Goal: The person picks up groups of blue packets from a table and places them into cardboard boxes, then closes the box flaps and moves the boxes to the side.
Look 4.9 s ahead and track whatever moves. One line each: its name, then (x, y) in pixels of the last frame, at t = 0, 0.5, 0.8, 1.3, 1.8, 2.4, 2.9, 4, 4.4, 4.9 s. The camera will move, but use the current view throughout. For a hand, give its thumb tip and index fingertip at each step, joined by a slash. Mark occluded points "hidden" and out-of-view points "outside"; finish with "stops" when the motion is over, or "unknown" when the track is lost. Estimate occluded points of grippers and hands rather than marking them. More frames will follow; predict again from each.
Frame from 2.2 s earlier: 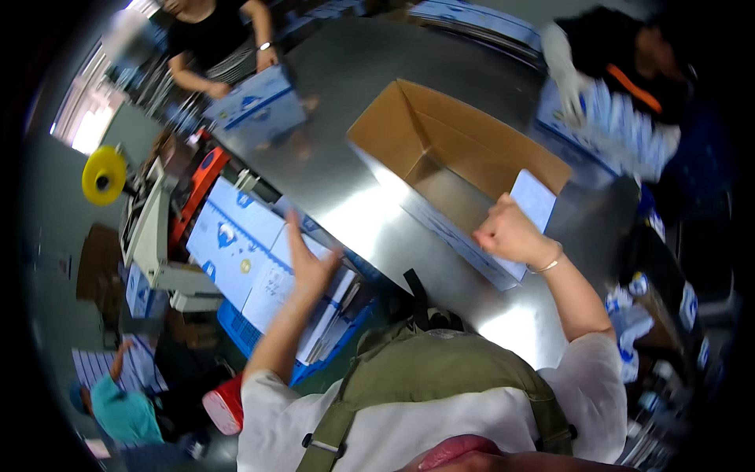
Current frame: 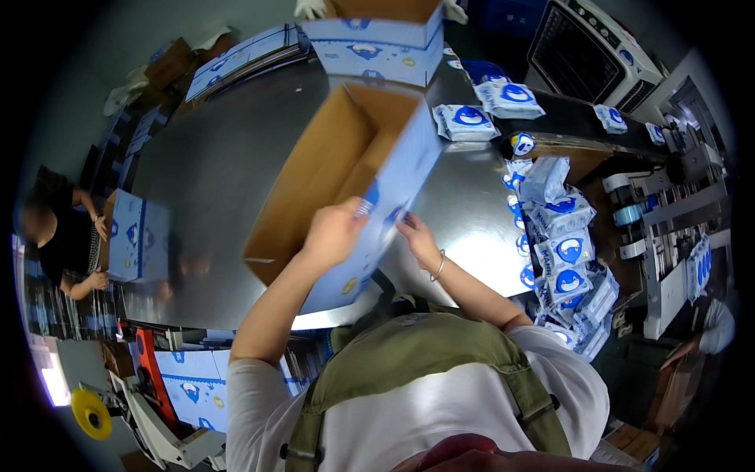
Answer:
blue printed cardboard box: (342, 195) (329, 223) (304, 226) (310, 215) (323, 200) (262, 227) stops
blue wet wipes packet: (510, 99) (510, 99) (465, 91) (428, 149) (290, 257) (246, 285) stops
blue wet wipes packet: (465, 122) (465, 122) (465, 122) (427, 187) (436, 188) (436, 188) (436, 195) (404, 269) (423, 239) (409, 261)
blue wet wipes packet: (656, 135) (656, 135) (656, 135) (656, 135) (656, 135) (656, 135) (656, 135) (446, 194) (429, 191) (416, 225)
blue wet wipes packet: hidden hidden (641, 125) (641, 125) (641, 125) (641, 125) (641, 125) (451, 183) (429, 168) (426, 198)
blue wet wipes packet: hidden hidden hidden hidden hidden (640, 117) (640, 117) (640, 117) (640, 117) (519, 108)
left hand: (370, 222)/(369, 214) (256, 276)/(248, 279) (249, 275)/(243, 280) (251, 266)/(248, 270) (255, 250)/(252, 253) (353, 202)/(346, 180) (419, 220)/(414, 182) (384, 284)/(386, 246) (396, 244)/(396, 223) (412, 250)/(403, 257)
right hand: (413, 219)/(414, 213) (374, 246)/(368, 242) (457, 125)/(443, 93) (452, 175)/(445, 143) (313, 255)/(307, 243) (519, 150)/(522, 125) (579, 143)/(582, 122) (453, 224)/(442, 184) (433, 184)/(425, 157) (536, 117)/(521, 91)

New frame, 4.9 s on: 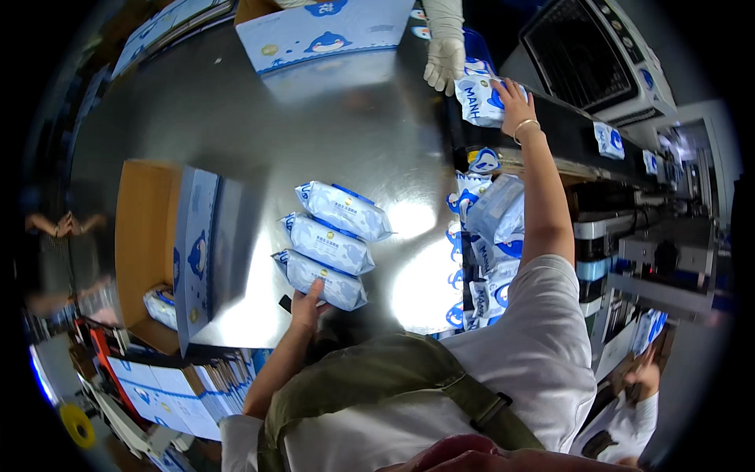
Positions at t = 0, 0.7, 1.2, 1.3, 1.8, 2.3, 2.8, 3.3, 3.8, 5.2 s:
blue printed cardboard box: (168, 254) (168, 254) (168, 254) (168, 254) (164, 268) (135, 319) (72, 313) stops
blue printed cardboard box: (165, 399) (165, 399) (165, 399) (165, 399) (165, 399) (165, 399) (162, 401) (140, 297) (238, 303) (279, 281)
blue wet wipes packet: (321, 280) (309, 288) (123, 295) (157, 297) (158, 298) (158, 298) (158, 298) hidden hidden hidden
blue wet wipes packet: (328, 244) (326, 252) (122, 258) (149, 267) (162, 282) (162, 282) (162, 282) hidden hidden hidden
blue wet wipes packet: (343, 210) (349, 222) (124, 201) (148, 232) (166, 266) (166, 266) (166, 266) hidden hidden hidden
blue wet wipes packet: (486, 101) (366, 194) (124, 125) (149, 182) (224, 191) (224, 191) (224, 191) hidden hidden hidden
left hand: (319, 280)/(314, 278) (298, 297)/(299, 280) (137, 315)/(129, 290) (155, 305)/(152, 289) (182, 334)/(180, 324) (189, 411)/(175, 416) (200, 427)/(200, 432) (210, 380)/(185, 366) (198, 373)/(196, 317) (320, 330)/(323, 308)
right hand: (505, 121)/(493, 84) (377, 189)/(373, 180) (180, 129)/(182, 94) (157, 164)/(157, 136) (240, 168)/(248, 161) (209, 299)/(205, 284) (164, 365)/(168, 349) (172, 268)/(197, 257) (298, 280)/(308, 274) (341, 288)/(350, 262)

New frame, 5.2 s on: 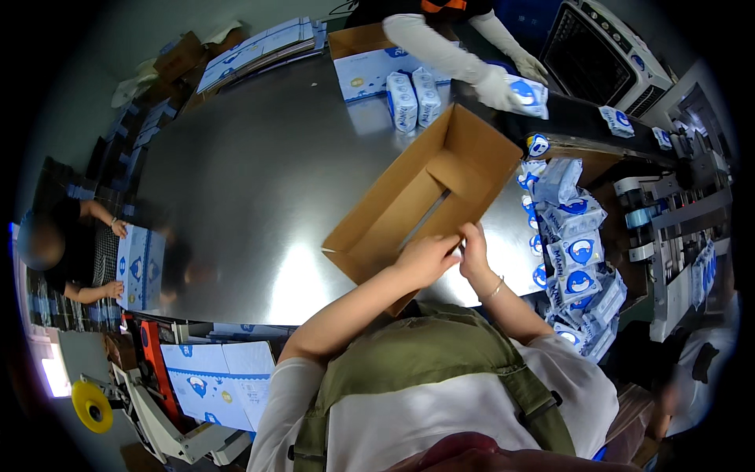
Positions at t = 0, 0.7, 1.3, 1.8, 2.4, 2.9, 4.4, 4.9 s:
blue printed cardboard box: (419, 206) (348, 216) (331, 225) (320, 229) (335, 219) (339, 202) (277, 236) (284, 247)
blue wet wipes packet: (663, 138) (663, 138) (663, 138) (663, 138) (546, 80) (376, 188) (289, 269) (289, 269)
blue wet wipes packet: hidden hidden hidden (673, 138) (673, 138) (673, 138) (673, 138) (520, 120)
left hand: (448, 256)/(451, 236) (271, 248)/(266, 245) (259, 265)/(254, 266) (257, 274)/(250, 277) (273, 257)/(267, 265) (277, 243)/(270, 252) (223, 266)/(214, 272) (230, 270)/(222, 274)
right hand: (460, 226)/(462, 212) (402, 240)/(413, 196) (376, 257)/(372, 232) (500, 209)/(500, 186) (530, 111)/(522, 93) (368, 216)/(353, 181) (550, 118)/(542, 92) (528, 115)/(510, 84)

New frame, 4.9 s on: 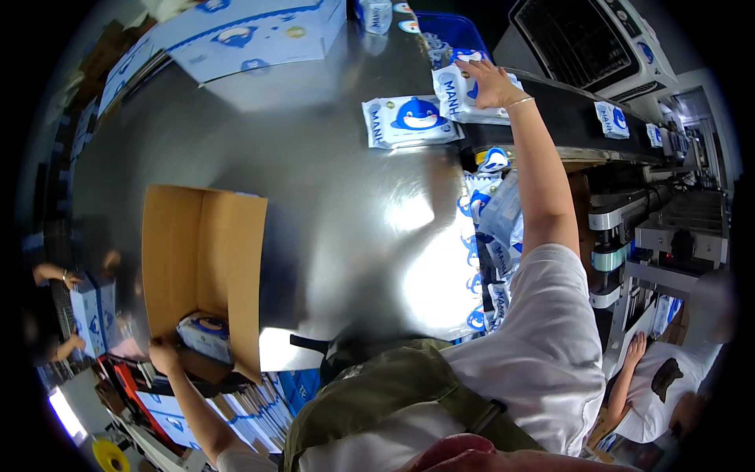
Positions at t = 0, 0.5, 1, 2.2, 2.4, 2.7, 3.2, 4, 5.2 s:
blue printed cardboard box: (206, 281) (198, 268) (202, 241) (211, 281) (211, 281) (211, 281) (211, 281) (211, 281) (253, 313)
blue wet wipes packet: (409, 122) (379, 169) (370, 311) (364, 335) (364, 336) (367, 335) (365, 330) (345, 324) (228, 339)
blue wet wipes packet: (474, 94) (383, 129) (395, 282) (353, 302) (353, 303) (354, 301) (353, 303) (355, 292) (247, 329)
blue wet wipes packet: (611, 119) (611, 119) (611, 119) (611, 119) (611, 119) (611, 119) (365, 287) (352, 293) (265, 319)
blue wet wipes packet: (654, 135) (654, 135) hidden (528, 100) (497, 93) (443, 96) (392, 210) (396, 229) (311, 280)
left hand: (162, 334)/(157, 337) (158, 330)/(154, 333) (159, 322)/(154, 323) (340, 339)/(342, 303) (342, 340)/(342, 304) (341, 338)/(344, 304) (341, 336)/(344, 301) (346, 332)/(339, 314) (245, 381)/(247, 366)
right hand: (483, 107)/(460, 61) (402, 144)/(386, 109) (399, 314)/(384, 293) (529, 110)/(525, 65) (507, 113)/(495, 62) (462, 107)/(451, 67) (412, 226)/(395, 194) (408, 225)/(395, 200) (374, 268)/(371, 261)

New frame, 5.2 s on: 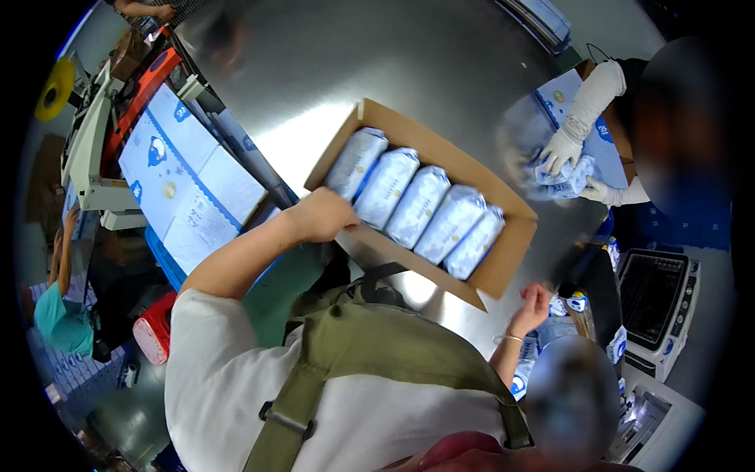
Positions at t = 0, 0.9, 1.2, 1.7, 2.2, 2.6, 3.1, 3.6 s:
blue printed cardboard box: (419, 203) (218, 8) (218, 8) (218, 8) (218, 8) (218, 8) hidden hidden
blue printed cardboard box: (189, 177) (177, 181) (233, 106) (442, 198) (442, 206) (453, 234) (505, 251) (481, 233)
left hand: (339, 223)/(357, 219) (194, 228)/(179, 241) (264, 264)/(229, 232) (326, 164)/(310, 97) (376, 170)/(381, 126) (324, 174)/(332, 172) (470, 249)/(495, 240) (406, 171)/(411, 149)
right hand: (527, 283)/(526, 278) (255, 150)/(265, 149) (373, 91)/(356, 88) (470, 251)/(481, 254) (529, 231)/(542, 223) (468, 310)/(499, 281) (497, 269)/(501, 259) (471, 265)/(481, 251)

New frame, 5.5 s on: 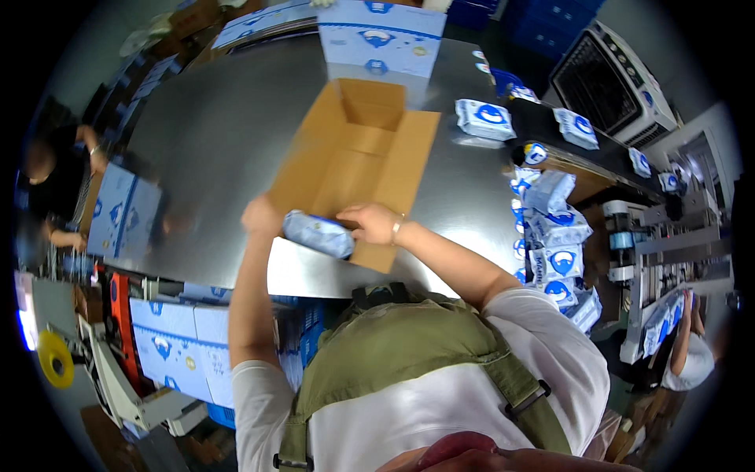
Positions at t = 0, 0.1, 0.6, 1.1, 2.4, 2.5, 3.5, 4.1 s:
blue printed cardboard box: (352, 171) (328, 169) (294, 183) (302, 180) (320, 162) stops
blue wet wipes packet: (317, 234) (294, 224) stops
blue wet wipes packet: (485, 118) (485, 118) (485, 118) (472, 166) (408, 258) stops
blue wet wipes packet: (576, 127) (576, 127) (525, 95) (497, 120) (437, 213) (436, 213) (424, 220) (425, 217)
blue wet wipes packet: hidden hidden (648, 151) (648, 151) (648, 151) (648, 151) (648, 151) (539, 98)
left hand: (283, 198)/(273, 201) (265, 199)/(253, 200) (238, 216)/(229, 211) (241, 212)/(231, 207) (386, 267)/(392, 224) (385, 268)/(391, 225) (374, 268)/(384, 231) (379, 270)/(390, 234)
right hand: (358, 232)/(347, 217) (410, 211)/(406, 187) (525, 124)/(519, 95) (489, 155)/(474, 127) (430, 221)/(427, 197) (439, 211)/(438, 192) (507, 179)/(507, 170) (541, 118)/(536, 96)

